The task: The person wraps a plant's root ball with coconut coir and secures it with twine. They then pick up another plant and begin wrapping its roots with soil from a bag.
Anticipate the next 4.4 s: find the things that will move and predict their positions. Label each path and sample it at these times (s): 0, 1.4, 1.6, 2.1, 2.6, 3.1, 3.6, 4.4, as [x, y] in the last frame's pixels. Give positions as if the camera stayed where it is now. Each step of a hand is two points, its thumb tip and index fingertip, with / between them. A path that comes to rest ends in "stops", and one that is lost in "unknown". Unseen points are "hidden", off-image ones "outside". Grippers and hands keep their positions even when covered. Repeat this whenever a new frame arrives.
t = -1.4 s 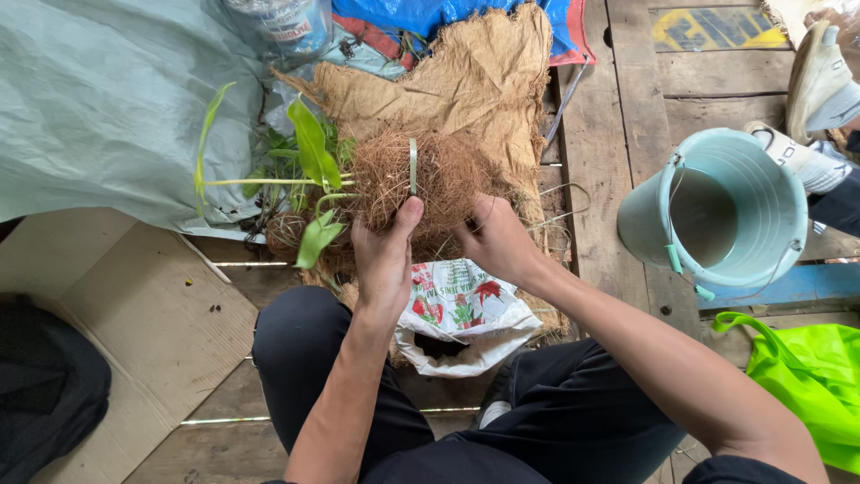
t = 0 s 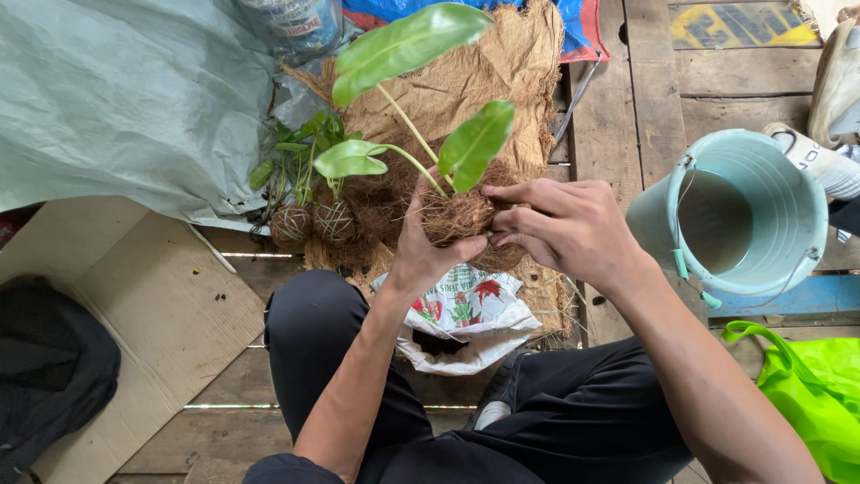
leafy plant with coir-wrapped root ball: [460, 208] [488, 227] [462, 211] [424, 193] [437, 194] [447, 195] [483, 182] [443, 207]
pale green twine: [500, 226] [510, 236] [474, 202] [438, 183] [466, 180] [480, 178] [540, 190] [501, 190]
left hand: [481, 242]/[456, 165] [488, 262]/[467, 179] [459, 224]/[450, 190] [427, 189]/[389, 176] [469, 207]/[414, 166] [471, 232]/[416, 171] [465, 215]/[429, 156] [428, 236]/[436, 173]
right hand: [499, 233]/[507, 224] [498, 222]/[491, 183] [496, 224]/[490, 203] [501, 208]/[501, 199] [493, 194]/[514, 200] [484, 204]/[520, 204] [532, 176]/[529, 193] [500, 194]/[528, 209]

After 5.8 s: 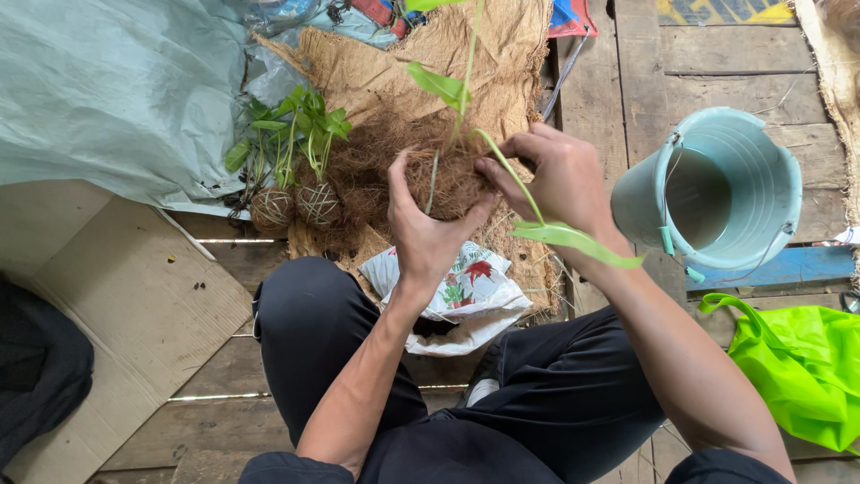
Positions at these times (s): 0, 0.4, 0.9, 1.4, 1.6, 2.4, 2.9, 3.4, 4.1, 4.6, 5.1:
leafy plant with coir-wrapped root ball: [450, 177] [450, 170] [456, 179] [400, 168] [398, 169] [438, 168] [472, 208] [455, 193] [460, 170] [449, 183] [440, 181]
pale green twine: [435, 181] [438, 179] [445, 186] [439, 162] [430, 168] [444, 189] [487, 208] [480, 192] [473, 165] [458, 188] [459, 180]
left hand: [490, 201]/[411, 149] [480, 204]/[407, 151] [481, 206]/[462, 168] [416, 169]/[379, 147] [403, 173]/[374, 174] [416, 195]/[415, 184] [462, 233]/[461, 226] [461, 207]/[445, 185] [444, 211]/[416, 157] [430, 183]/[454, 185] [432, 184]/[442, 191]
right hand: [482, 167]/[502, 154] [466, 166]/[475, 145] [475, 177]/[490, 146] [470, 193]/[487, 199] [458, 205]/[465, 218] [474, 216]/[468, 218] [505, 171]/[503, 164] [509, 162]/[518, 155] [450, 202]/[484, 150] [484, 169]/[480, 187] [495, 150]/[520, 191]

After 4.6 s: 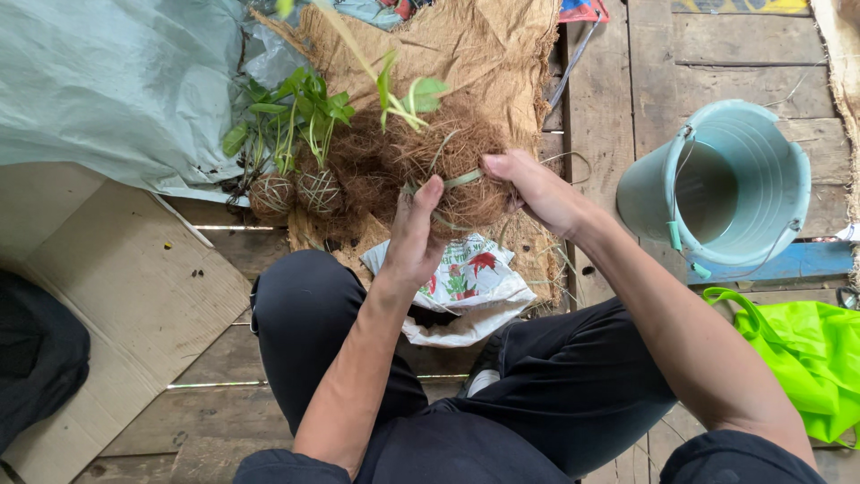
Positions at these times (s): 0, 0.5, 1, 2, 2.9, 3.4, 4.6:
leafy plant with coir-wrapped root ball: [454, 172] [446, 169] [427, 163] [460, 189] [394, 169] [361, 169] [453, 191]
pale green twine: [464, 177] [465, 169] [434, 183] [467, 190] [452, 191] [416, 214] [444, 182]
left hand: [436, 172]/[459, 174] [437, 173]/[447, 180] [453, 169]/[393, 146] [429, 214]/[434, 181] [358, 176]/[372, 165] [307, 176]/[333, 148] [491, 215]/[425, 152]
right hand: [490, 158]/[486, 177] [502, 139]/[526, 181] [471, 186]/[495, 200] [494, 162]/[495, 195] [485, 154]/[465, 191] [457, 217]/[459, 218] [483, 168]/[529, 209]

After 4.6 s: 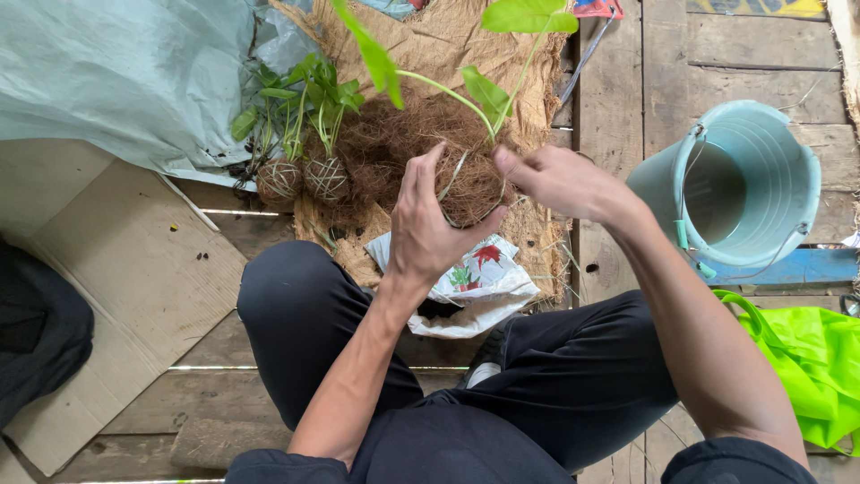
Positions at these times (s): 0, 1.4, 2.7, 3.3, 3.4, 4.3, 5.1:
leafy plant with coir-wrapped root ball: [468, 181] [449, 184] [451, 188] [427, 170] [405, 165] [449, 114] [406, 149]
pale green twine: [457, 172] [458, 193] [444, 197] [432, 178] [412, 168] [453, 92] [410, 149]
left hand: [505, 208]/[441, 140] [415, 176]/[429, 154] [407, 185]/[450, 172] [401, 180]/[392, 150] [381, 166]/[372, 143] [489, 213]/[430, 130] [416, 150]/[357, 138]
right hand: [498, 160]/[542, 203] [510, 141]/[516, 132] [479, 247]/[484, 156] [475, 198]/[478, 149] [454, 223]/[466, 149] [469, 123]/[478, 159] [488, 133]/[471, 187]

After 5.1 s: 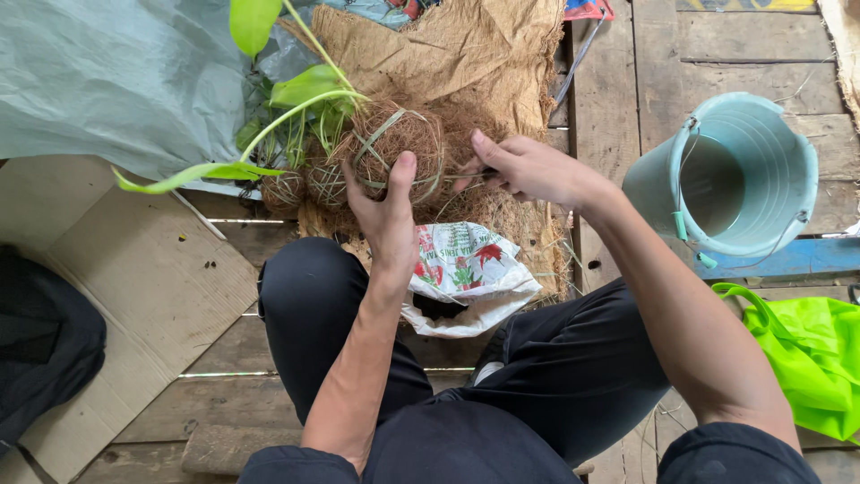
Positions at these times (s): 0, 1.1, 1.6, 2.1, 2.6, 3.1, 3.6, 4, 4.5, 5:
leafy plant with coir-wrapped root ball: [396, 155] [474, 159] [463, 192] [408, 166] [395, 169] [411, 166] [454, 170] [457, 192] [456, 173] [491, 150]
pale green twine: [400, 155] [461, 155] [449, 196] [411, 172] [403, 172] [422, 164] [452, 168] [458, 182] [461, 170] [478, 143]
left hand: [405, 155]/[349, 146] [492, 218]/[420, 145] [420, 185]/[465, 183] [369, 183]/[389, 169] [383, 180]/[368, 159] [442, 212]/[359, 158] [441, 222]/[396, 166] [444, 231]/[455, 189] [477, 211]/[425, 152] [520, 205]/[471, 85]
right hand: [474, 136]/[461, 190] [484, 160]/[500, 161] [480, 210]/[489, 157] [473, 178]/[469, 158] [465, 187]/[455, 168] [439, 198]/[455, 159] [484, 180]/[487, 197] [496, 192]/[490, 219] [521, 167]/[530, 216] [534, 162]/[535, 200]

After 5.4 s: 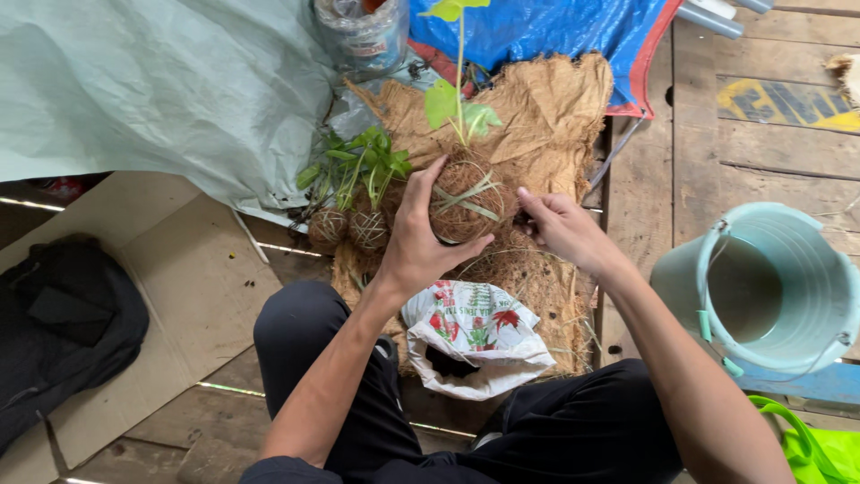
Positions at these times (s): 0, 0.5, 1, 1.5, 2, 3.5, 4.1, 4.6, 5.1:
leafy plant with coir-wrapped root ball: [466, 202] [460, 210] [474, 209] [443, 207] [436, 198] [481, 210] [456, 212] [442, 202] [475, 211]
pale green twine: [466, 199] [467, 217] [471, 204] [443, 209] [438, 202] [478, 215] [457, 216] [447, 197] [472, 213]
left hand: [490, 241]/[443, 157] [471, 253]/[446, 171] [441, 209]/[391, 154] [410, 190]/[452, 195] [401, 187]/[447, 196] [427, 193]/[435, 179] [422, 200]/[463, 199] [441, 200]/[430, 196] [506, 238]/[453, 178]
right hand: [520, 193]/[531, 234] [481, 196]/[497, 199] [507, 192]/[514, 215] [498, 191]/[489, 203] [487, 215]/[481, 232] [521, 190]/[534, 219] [487, 213]/[496, 207] [495, 207]/[495, 224] [485, 219]/[502, 223]

